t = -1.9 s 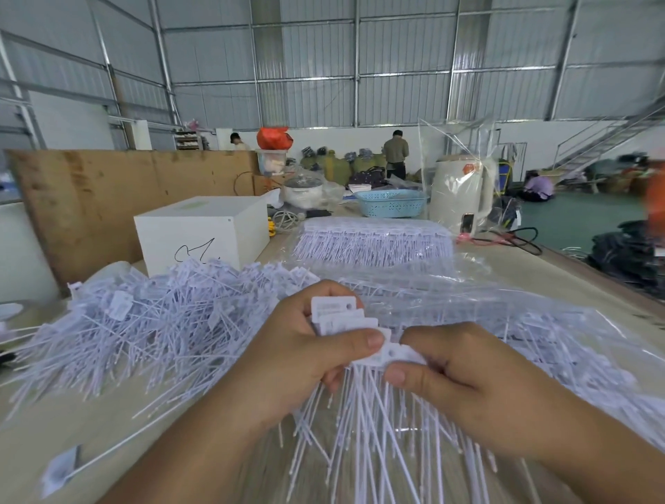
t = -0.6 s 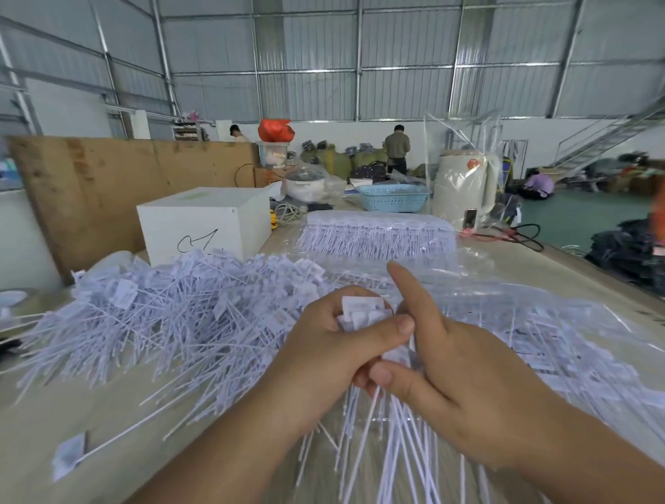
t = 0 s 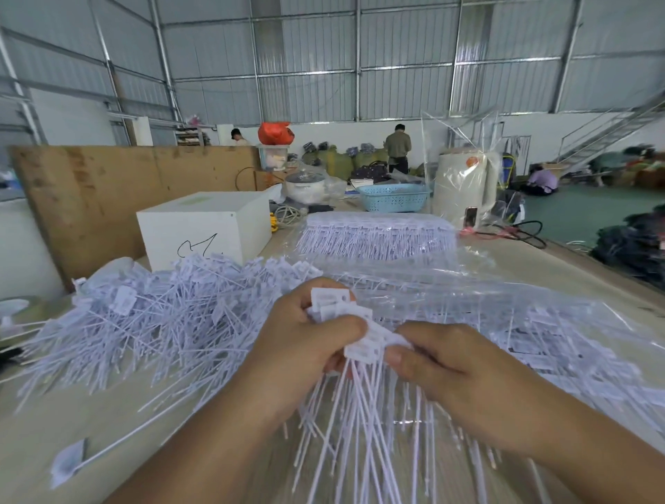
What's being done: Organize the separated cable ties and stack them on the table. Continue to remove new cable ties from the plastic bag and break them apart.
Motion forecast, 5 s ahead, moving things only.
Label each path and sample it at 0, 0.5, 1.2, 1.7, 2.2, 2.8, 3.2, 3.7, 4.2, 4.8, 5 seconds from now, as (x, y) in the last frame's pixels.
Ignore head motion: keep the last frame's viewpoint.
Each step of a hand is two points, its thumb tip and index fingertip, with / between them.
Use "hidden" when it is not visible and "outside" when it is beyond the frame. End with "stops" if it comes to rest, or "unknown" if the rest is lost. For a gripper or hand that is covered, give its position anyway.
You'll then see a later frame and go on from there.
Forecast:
small bunch of white cable ties: (359, 343) (369, 335) (310, 296) (371, 345) (367, 361) (408, 314) (407, 312) hidden hidden hidden hidden
left hand: (362, 330)/(365, 314) (399, 325)/(372, 307) (313, 274)/(311, 280) (387, 327)/(380, 312) (395, 359)/(390, 333) (431, 343)/(392, 293) (423, 369)/(430, 374) (321, 320)/(289, 291) (361, 351)/(350, 310) (302, 318)/(315, 278) (320, 296)/(312, 275)
right hand: (381, 347)/(404, 374) (394, 323)/(425, 362) (483, 251)/(466, 297) (385, 331)/(379, 287) (345, 376)/(338, 325) (377, 318)/(381, 291) (394, 306)/(395, 279) (369, 382)/(369, 346) (379, 387)/(373, 346) (390, 385)/(392, 388) (393, 387)/(397, 392)

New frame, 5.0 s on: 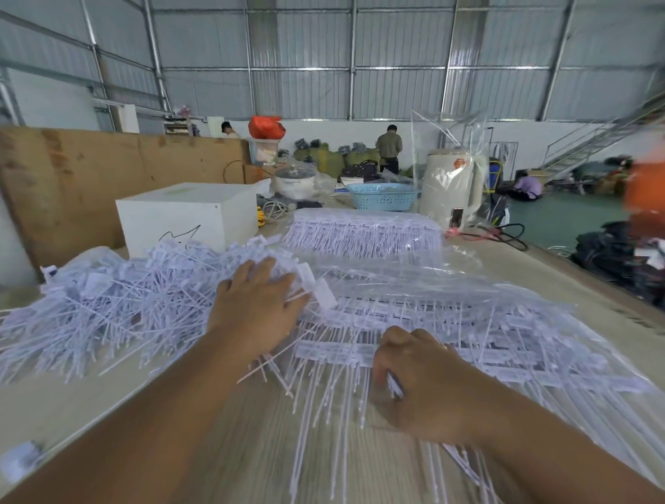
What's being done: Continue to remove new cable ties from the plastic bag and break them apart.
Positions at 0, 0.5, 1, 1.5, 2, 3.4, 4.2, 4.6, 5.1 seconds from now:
heap of loose white cable ties: (161, 299) (149, 294) (143, 297) (164, 293) (162, 296) (172, 291) (179, 292) stops
strip of joined white cable ties: (348, 354) (348, 354) (348, 354) (348, 354) (387, 404) (408, 394) (393, 355) (393, 360) (383, 356)
open clear plastic bag of cable ties: (468, 314) (468, 314) (468, 314) (468, 314) (468, 314) (468, 314) (493, 304) (471, 295) (471, 295)
left hand: (302, 291)/(295, 269) (313, 312)/(297, 272) (285, 305)/(279, 274) (288, 280)/(272, 254) (334, 306)/(322, 318) (289, 301)/(279, 277) (344, 302)/(348, 316) (349, 344)/(340, 333) (358, 356)/(359, 343)
right hand: (371, 381)/(374, 387) (335, 382)/(336, 347) (341, 385)/(345, 339) (366, 409)/(355, 356) (409, 395)/(400, 394) (446, 385)/(419, 382) (422, 357)/(403, 353) (408, 346)/(401, 348) (405, 363)/(383, 344)

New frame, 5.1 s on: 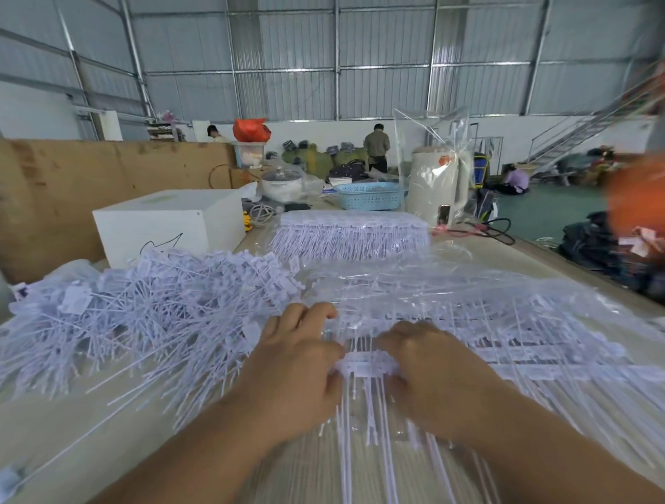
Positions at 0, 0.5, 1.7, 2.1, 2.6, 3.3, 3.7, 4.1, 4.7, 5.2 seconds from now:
strip of joined white cable ties: (369, 364) (370, 364) (361, 316) (324, 306) (316, 302) (355, 331) (355, 309) (345, 299) (330, 299) (340, 276)
left hand: (346, 363)/(347, 349) (359, 361)/(348, 338) (305, 273)/(326, 308) unknown
right hand: (394, 368)/(372, 349) (401, 366)/(382, 338) (381, 351)/(420, 364) (389, 341)/(433, 367) (383, 311)/(449, 338) (367, 312)/(404, 354) (362, 337)/(411, 342) (345, 339)/(401, 333) (384, 327)/(386, 324) (438, 285)/(427, 232)

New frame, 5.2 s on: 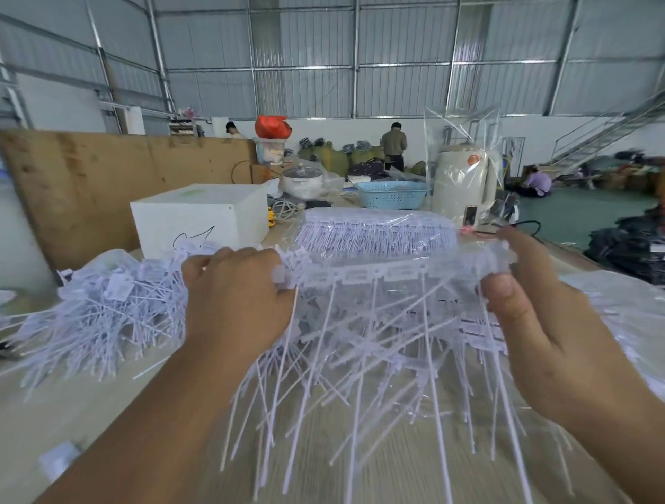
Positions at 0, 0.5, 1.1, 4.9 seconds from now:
strip of joined white cable ties: (390, 272) (378, 247) (364, 237) (354, 229)
left hand: (275, 282)/(269, 286) (274, 279)/(267, 288) (241, 269)/(232, 278) (256, 240)/(242, 264)
right hand: (511, 283)/(483, 230) (457, 294)/(454, 321) (474, 269)/(474, 300) (468, 258)/(456, 237)

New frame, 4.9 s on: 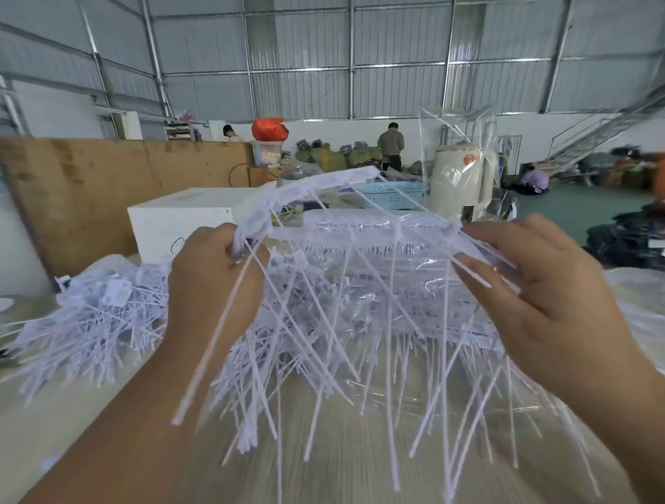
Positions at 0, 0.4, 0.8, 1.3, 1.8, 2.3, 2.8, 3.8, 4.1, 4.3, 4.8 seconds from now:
strip of joined white cable ties: (348, 231) (358, 270) (348, 230) (384, 242) (376, 317) (363, 285) (392, 279) (409, 345) (451, 359) (444, 355) (441, 312)
left hand: (252, 243)/(238, 267) (272, 268)/(253, 284) (269, 244)/(278, 239) (318, 254)/(327, 240) (365, 333)/(370, 314) (260, 195)/(304, 210) (329, 260)/(327, 244) (414, 341)/(421, 350) (442, 340)/(430, 376) (433, 339)/(421, 375) (424, 292)/(429, 328)
right hand: (461, 258)/(449, 237) (449, 291)/(456, 283) (422, 337)/(427, 305) (473, 289)/(447, 281) (370, 356)/(361, 280) (416, 278)/(416, 264) (460, 272)/(449, 252) (429, 362)/(406, 338) (428, 353)/(451, 376) (422, 353)/(448, 375) (440, 310)/(444, 333)

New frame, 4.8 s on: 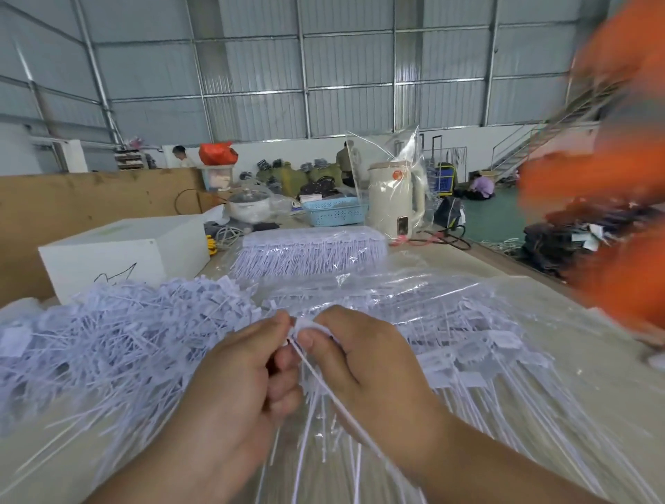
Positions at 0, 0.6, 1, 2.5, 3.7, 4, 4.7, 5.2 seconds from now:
strip of joined white cable ties: (306, 330) (309, 363) (305, 368) (308, 379) (305, 374) (299, 373) (272, 342) (293, 369)
left hand: (296, 313)/(289, 348) (297, 352)/(317, 359) (285, 350)/(293, 372) (295, 354)/(305, 376) (304, 355)/(312, 367) (287, 348)/(296, 364) (256, 321)/(258, 345) (286, 341)/(287, 376)
right hand: (301, 329)/(315, 350) (299, 366)/(315, 353) (292, 387)/(310, 382) (281, 395)/(277, 339) (278, 394)/(281, 314) (292, 386)/(325, 400) (331, 292)/(351, 334) (271, 380)/(289, 282)

